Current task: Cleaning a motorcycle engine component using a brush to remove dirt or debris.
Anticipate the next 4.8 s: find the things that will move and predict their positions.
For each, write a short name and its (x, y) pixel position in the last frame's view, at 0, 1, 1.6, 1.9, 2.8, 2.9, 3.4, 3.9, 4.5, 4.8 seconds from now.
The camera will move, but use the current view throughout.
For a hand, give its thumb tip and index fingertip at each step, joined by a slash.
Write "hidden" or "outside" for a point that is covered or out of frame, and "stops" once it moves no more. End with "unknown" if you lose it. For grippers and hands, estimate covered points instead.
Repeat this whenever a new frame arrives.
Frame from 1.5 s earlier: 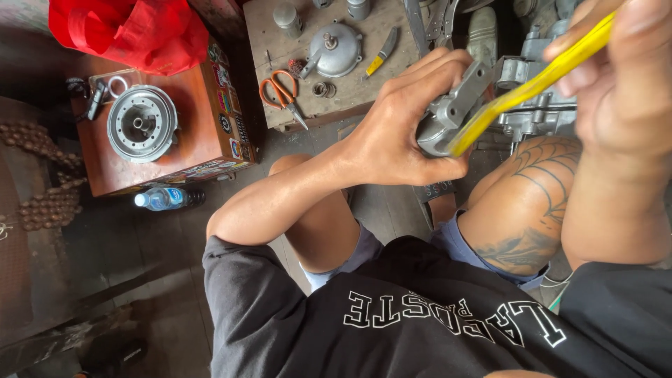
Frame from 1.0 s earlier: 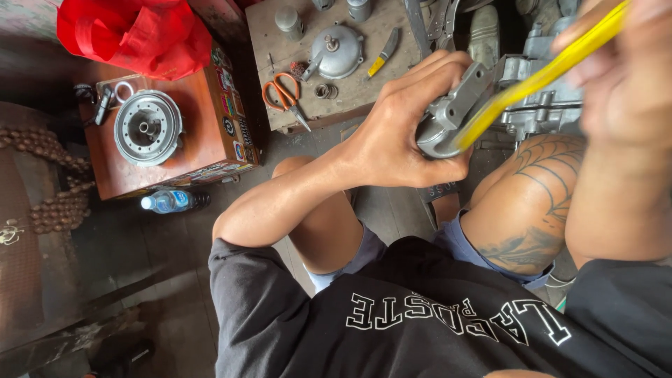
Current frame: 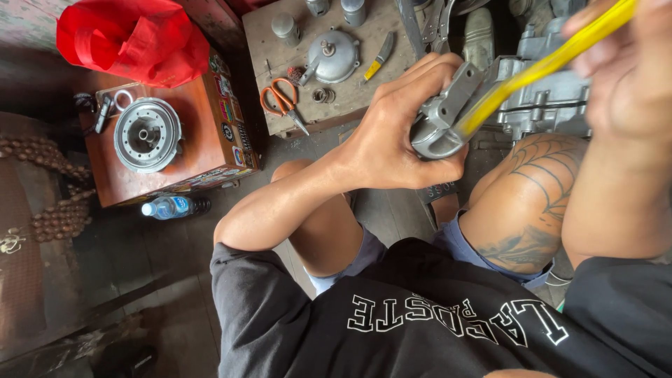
yellow wire brush: (544, 66) (525, 79) (527, 72) (526, 73) (540, 63) (531, 76) (540, 68) (537, 68) (544, 64) (543, 63)
right hand: outside/(577, 31) (604, 3)/(554, 48) outside/(576, 19) (597, 2)/(572, 15) outside/(584, 23) outside/(590, 9) outside/(585, 20) outside/(582, 25) outside outside

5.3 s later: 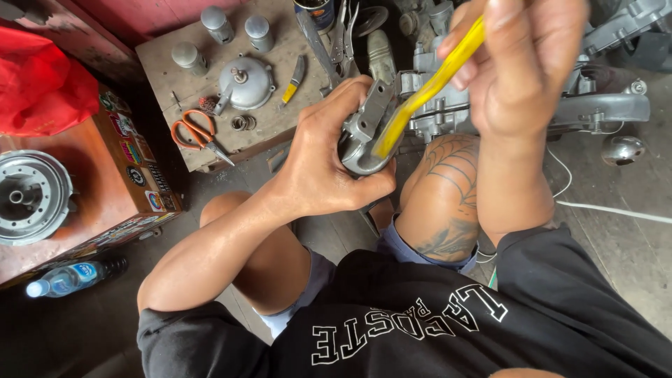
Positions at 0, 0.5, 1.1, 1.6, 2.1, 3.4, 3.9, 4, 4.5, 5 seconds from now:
yellow wire brush: (442, 76) (456, 72) (448, 81) (444, 77) (440, 80) (434, 92) (441, 91) (445, 83) (443, 89) (440, 96)
left hand: (386, 162)/(367, 126) (385, 161)/(365, 136) (386, 164)/(365, 135) (383, 159)/(368, 136) (383, 160)/(372, 134) (380, 160)/(378, 128) (383, 163)/(380, 135) (382, 161)/(367, 138) (384, 162)/(372, 137) (386, 164)/(384, 133)
right hand: (489, 1)/(482, 9) outside (494, 6)/outside (493, 2)/outside (491, 3)/outside (488, 21)/(486, 12) (487, 27)/(484, 17) (504, 6)/(504, 1) (494, 18)/(486, 9) (489, 31)/(486, 20)

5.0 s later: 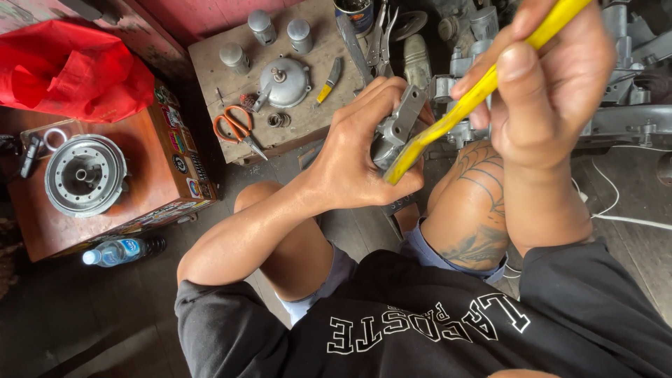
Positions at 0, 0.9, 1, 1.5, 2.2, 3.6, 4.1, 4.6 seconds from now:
yellow wire brush: (472, 98) (474, 95) (482, 86) (483, 83) (477, 96) (466, 100) (481, 96) (485, 76)
left hand: (414, 162)/(414, 131) (411, 156)/(412, 130) (413, 159)/(411, 131) (415, 158)/(422, 126) (414, 163)/(418, 131) (417, 156)/(399, 130) (429, 167)/(403, 133) (418, 162)/(401, 130)
right hand: (525, 35)/(525, 25) (527, 33)/(532, 22) (540, 20)/(540, 13) (531, 18)/(527, 10) (530, 29)/(530, 21) (506, 33)/(508, 27) (540, 19)/(536, 24) (559, 6)/(540, 10)

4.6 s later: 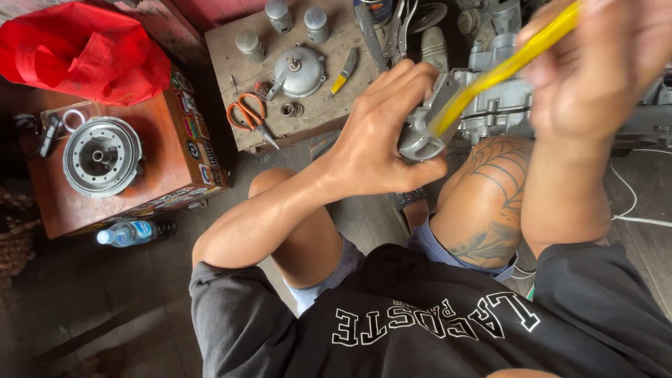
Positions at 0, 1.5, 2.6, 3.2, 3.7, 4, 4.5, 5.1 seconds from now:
gray metal engine housing: (428, 120) (430, 119) (423, 117) (419, 115) (417, 114) (419, 107) stops
yellow wire brush: (510, 66) (505, 74) (490, 90) (498, 79) (491, 82) (494, 72) (488, 75) (503, 56)
left hand: (437, 152)/(421, 119) (442, 152)/(424, 120) (446, 149)/(429, 118) (436, 142)/(442, 108) (436, 141)/(439, 108) (434, 139)/(428, 110) (433, 140)/(430, 111) (437, 143)/(438, 108)
right hand: outside outside (542, 13)/(544, 6) (560, 2)/outside (549, 4)/outside outside/(557, 6) (566, 0)/(555, 7) outside

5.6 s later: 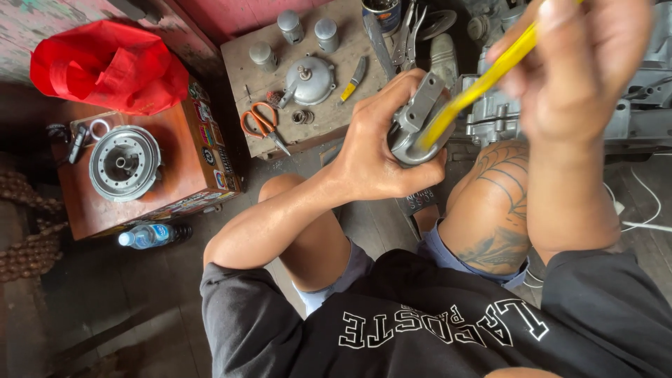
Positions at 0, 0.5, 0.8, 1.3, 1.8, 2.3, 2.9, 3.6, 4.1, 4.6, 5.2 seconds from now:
gray metal engine housing: (420, 120) (417, 120) (421, 119) (418, 120) (417, 118) (417, 119) (417, 120) (418, 120) (418, 121) (417, 114) (392, 108)
yellow wire brush: (489, 78) (486, 87) (494, 81) (491, 81) (485, 85) (482, 89) (484, 92) (487, 89) (482, 93) (488, 84) (504, 52)
left hand: (435, 151)/(433, 120) (435, 151)/(441, 114) (438, 153)/(430, 122) (438, 154)/(437, 117) (435, 152)/(442, 108) (436, 155)/(443, 111) (438, 154)/(442, 112) (436, 153)/(445, 115) (437, 154)/(443, 116) (439, 150)/(443, 109) (405, 133)/(422, 86)
right hand: (552, 0)/outside (535, 15)/(532, 14) (549, 6)/(545, 8) (546, 4)/(548, 3) (540, 11)/(536, 8) (533, 20)/(530, 15) (528, 24)/(533, 17) (543, 19)/(544, 14) (534, 23)/(530, 20) (550, 9)/(552, 8) outside/(544, 16)

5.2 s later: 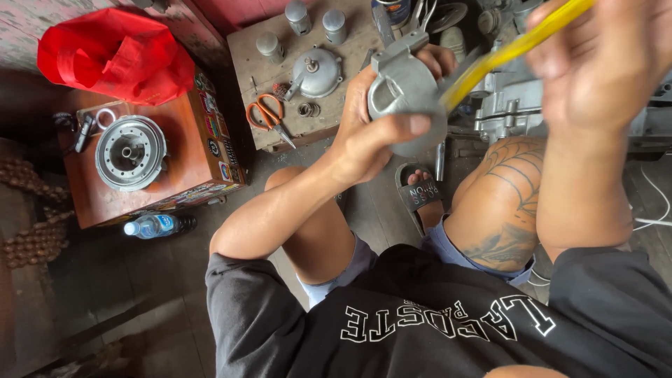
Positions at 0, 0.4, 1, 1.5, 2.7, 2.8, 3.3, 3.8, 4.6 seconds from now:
gray metal engine housing: (406, 99) (401, 95) (399, 94) (371, 89) (396, 94) (392, 100) (398, 107) (398, 121) (411, 125)
yellow wire brush: (522, 44) (485, 81) (476, 88) (477, 85) (518, 39) (510, 62) (530, 60) (528, 48) (499, 95)
left hand: (419, 125)/(437, 77) (395, 52)/(433, 77) (380, 42)/(423, 61) (343, 46)/(379, 53) (386, 56)/(420, 58) (386, 63)/(427, 65) (397, 91)/(459, 57) (395, 107)/(469, 35) (422, 101)/(476, 68)
right hand: outside/(565, 6) (521, 30)/(527, 21) (516, 33)/(528, 22) (517, 35)/(531, 24) (611, 1)/(554, 35) (611, 1)/(545, 39) (623, 4)/(548, 36) (625, 28)/(564, 35) (513, 69)/(503, 66)

